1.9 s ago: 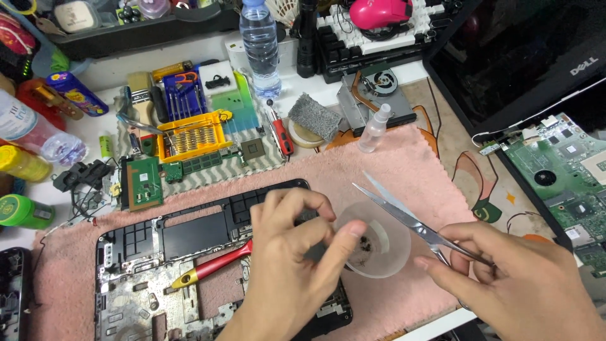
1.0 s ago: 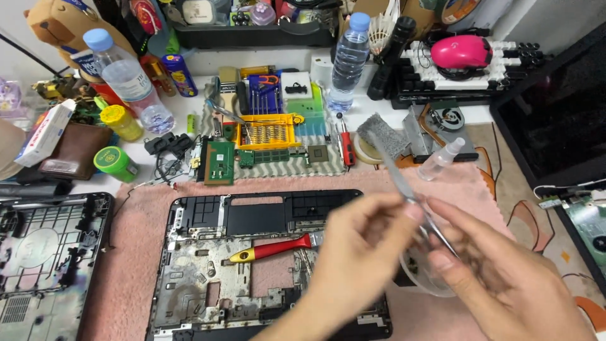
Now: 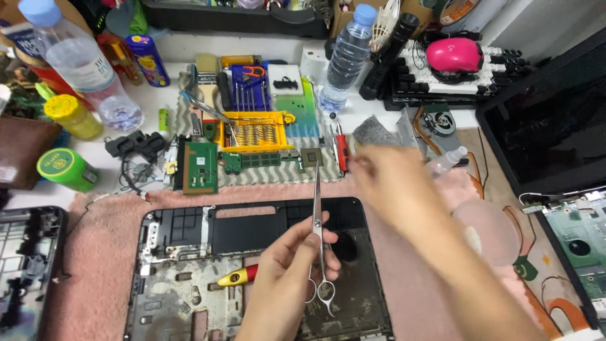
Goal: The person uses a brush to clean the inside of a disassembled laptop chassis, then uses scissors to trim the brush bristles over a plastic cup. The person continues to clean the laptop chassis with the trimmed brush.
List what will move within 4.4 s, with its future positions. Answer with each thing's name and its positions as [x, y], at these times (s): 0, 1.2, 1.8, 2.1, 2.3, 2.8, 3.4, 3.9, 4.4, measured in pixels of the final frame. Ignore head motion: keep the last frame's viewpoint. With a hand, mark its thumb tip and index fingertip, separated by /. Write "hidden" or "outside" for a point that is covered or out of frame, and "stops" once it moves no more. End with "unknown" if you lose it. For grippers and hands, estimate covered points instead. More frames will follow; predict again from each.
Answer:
silver scissors: [318, 225] [326, 230] [327, 231] [328, 230] [336, 229] [344, 240] [355, 253] [347, 249] [355, 254]
thin metal screwdriver shaft: hidden [351, 231] [349, 238] [350, 240] [356, 248] [352, 253] hidden hidden hidden
left hand: [315, 231]/[330, 217] [327, 241]/[326, 230] [328, 245]/[329, 234] [329, 247]/[330, 236] [333, 251]/[333, 241] [345, 254]/[342, 258] [352, 268]/[342, 266] [348, 261]/[341, 259] [354, 269]/[342, 267]
right hand: [361, 164]/[355, 166] [364, 235]/[355, 226] [360, 244]/[349, 231] [361, 247]/[352, 249] [365, 246]/[353, 263] [358, 255]/[363, 266] [363, 266]/[374, 296] [364, 264]/[368, 286] [365, 270]/[362, 308]

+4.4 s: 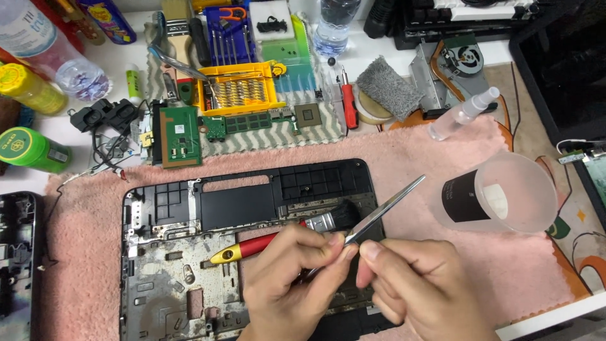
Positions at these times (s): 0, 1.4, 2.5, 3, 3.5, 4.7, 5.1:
silver scissors: [354, 234] [334, 201] hidden hidden [509, 278] [523, 244] [507, 242]
red-handled brush with black bristles: [275, 240] [275, 240] [306, 219] [342, 213] [431, 219] [431, 188] [428, 187]
left hand: [353, 252]/[339, 250] [328, 218]/[337, 195] [339, 246]/[333, 205] [386, 232]/[383, 205] [593, 236]/[556, 261] [561, 197]/[530, 223] [556, 196]/[524, 219]
right hand: [369, 247]/[367, 287] [360, 225]/[349, 200] unknown

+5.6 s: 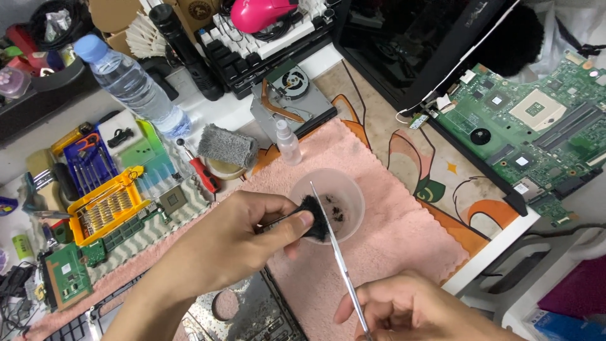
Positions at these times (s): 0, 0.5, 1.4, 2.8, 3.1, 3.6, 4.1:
silver scissors: [339, 256] [346, 255] [339, 252] [350, 256] [345, 258] [355, 240] [362, 225]
red-handled brush with black bristles: [273, 225] [268, 224] [279, 235] [278, 214] [265, 213] [251, 191] [263, 201]
left hand: [311, 218]/[288, 256] [307, 219]/[286, 255] [306, 224]/[285, 259] [318, 222]/[286, 239] [309, 212]/[276, 237] [295, 187]/[272, 163] [287, 196]/[282, 200]
right hand: [363, 338]/[337, 322] [371, 327]/[337, 318] [366, 338]/[338, 320] [359, 327]/[335, 316] [352, 330]/[335, 322] [425, 308]/[338, 303] [439, 255]/[369, 280]

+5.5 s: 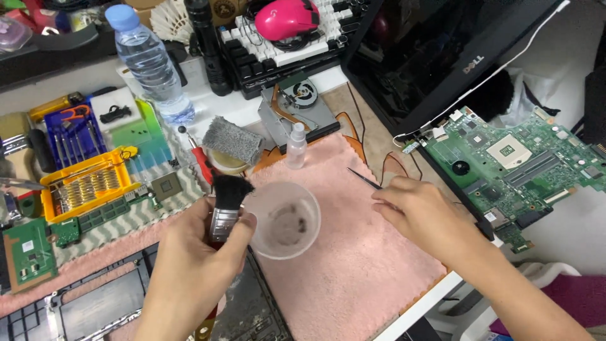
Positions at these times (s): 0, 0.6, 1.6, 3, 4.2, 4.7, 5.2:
silver scissors: [377, 187] [369, 188] hidden [234, 228] stops
translucent plastic cup: [282, 220] [282, 220] [282, 220] [282, 220] [282, 220] [189, 82] [297, 288]
red-handled brush with black bristles: [222, 228] [222, 230] [229, 224] [212, 268] [213, 287] [197, 326] outside
left hand: [252, 218]/[243, 234] [252, 212]/[245, 238] [251, 213]/[251, 231] [190, 248]/[222, 221] [222, 269]/[244, 276] [198, 300]/[229, 297] outside
right hand: [374, 210]/[371, 198] [372, 229]/[371, 226] [291, 286]/[256, 215] [245, 281]/[232, 264] [275, 172]/[269, 174] [215, 104]/[207, 98] [347, 315]/[325, 311]

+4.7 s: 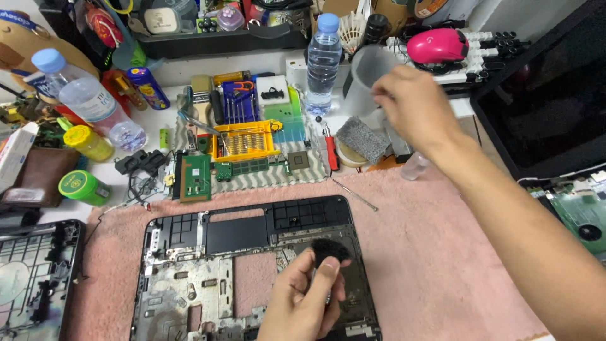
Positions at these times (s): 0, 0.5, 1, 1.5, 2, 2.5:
silver scissors: [472, 189] [472, 189] [472, 189] [569, 280] [561, 264] outside
translucent plastic cup: [367, 81] [422, 277] [439, 287] stops
red-handled brush with black bristles: [324, 275] [299, 329] [317, 318] [359, 284] [398, 267] [391, 262]
left hand: [333, 254]/[351, 263] [310, 293]/[327, 304] [346, 302]/[344, 305] [397, 286]/[382, 314] [433, 283]/[412, 300] [428, 274]/[407, 292]
right hand: [378, 103]/[372, 96] [466, 319]/[443, 307] [555, 278]/[540, 259] [545, 279]/[536, 251] [540, 273]/[538, 273] [549, 272]/[546, 251]

